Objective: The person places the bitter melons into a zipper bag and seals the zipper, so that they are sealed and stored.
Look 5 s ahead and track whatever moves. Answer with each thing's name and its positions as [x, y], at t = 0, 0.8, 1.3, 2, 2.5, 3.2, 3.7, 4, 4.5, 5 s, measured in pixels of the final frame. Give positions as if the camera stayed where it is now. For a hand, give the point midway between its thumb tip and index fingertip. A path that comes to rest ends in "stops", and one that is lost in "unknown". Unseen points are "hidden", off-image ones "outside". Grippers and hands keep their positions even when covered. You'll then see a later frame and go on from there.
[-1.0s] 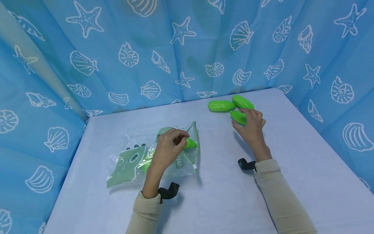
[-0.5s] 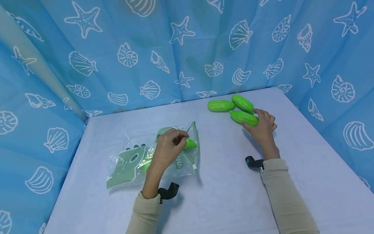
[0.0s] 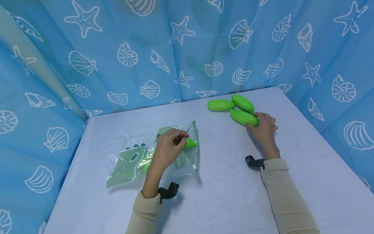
green toy bitter melon: [244, 118] [239, 116] [233, 117] [224, 124] [217, 130] [210, 137] [206, 139] [203, 139] [201, 140] [197, 141]
right hand: [251, 119] [246, 117] [242, 118] [233, 124] [226, 128] [218, 134] [215, 137] [213, 138] [209, 139] [205, 140]

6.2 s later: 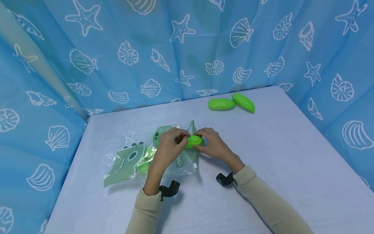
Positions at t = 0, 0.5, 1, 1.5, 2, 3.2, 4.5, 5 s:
green toy bitter melon: [244, 103] [244, 103] [244, 103] [244, 103] [244, 102] [248, 104] [235, 118] [214, 137]
right hand: [196, 140] [192, 141] [199, 133] [235, 108] [250, 105] [254, 108] [242, 122] [223, 136]

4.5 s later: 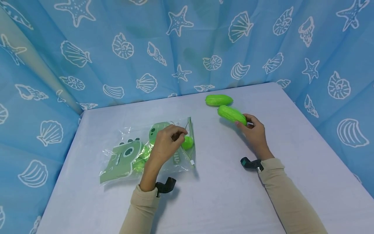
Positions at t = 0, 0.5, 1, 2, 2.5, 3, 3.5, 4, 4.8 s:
green toy bitter melon: [232, 115] [210, 134] [205, 138] [195, 140] [192, 140] [189, 139] stops
right hand: [239, 119] [220, 133] [214, 136] [200, 139] [195, 139] [193, 137] [200, 130] [216, 117] [229, 101]

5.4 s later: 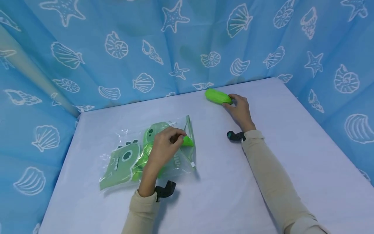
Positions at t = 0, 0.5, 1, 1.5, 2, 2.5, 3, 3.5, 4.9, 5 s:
green toy bitter melon: [219, 97] [217, 102] [211, 112] [207, 122] [205, 127] [203, 135] [197, 139] [192, 140] [187, 140] [188, 139]
right hand: [227, 100] [227, 106] [223, 115] [220, 124] [219, 129] [217, 135] [210, 138] [203, 139] [189, 139] [189, 138]

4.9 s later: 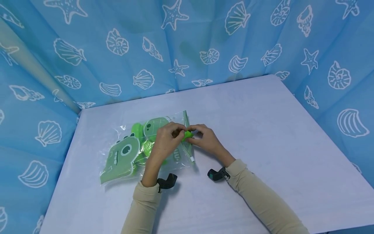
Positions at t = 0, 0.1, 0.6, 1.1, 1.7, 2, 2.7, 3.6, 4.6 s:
clear zipper bag with green dinosaur print: [147, 147] [148, 147] [148, 147] [149, 147] [149, 146] [152, 148] [164, 148] [183, 135] [188, 115]
green toy bitter melon: [186, 135] [187, 134] [187, 135] [186, 137] [187, 138] [190, 141] [192, 143] hidden hidden
left hand: [188, 130] [188, 131] [188, 131] [188, 131] [189, 130] [190, 130] [183, 126] [214, 170] [152, 124]
right hand: [189, 134] [189, 133] [187, 133] [192, 127] [196, 123] [201, 115] [203, 118] [219, 96] [236, 88]

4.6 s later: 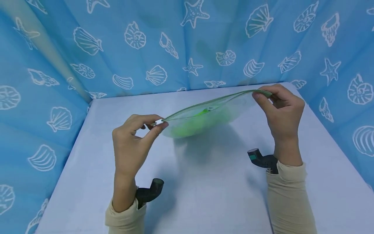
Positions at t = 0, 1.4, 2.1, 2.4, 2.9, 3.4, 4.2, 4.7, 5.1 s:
clear zipper bag with green dinosaur print: [205, 117] [226, 130] [206, 134] [204, 134] [207, 135] [207, 134] [204, 134] [207, 139] [208, 141]
left hand: [168, 123] [171, 124] [160, 119] [157, 118] [157, 118] [155, 117] [149, 116] [153, 124] [155, 126]
right hand: [257, 94] [173, 122] [200, 116] [211, 113] [239, 112] [260, 112] [276, 112] [276, 128] [241, 134]

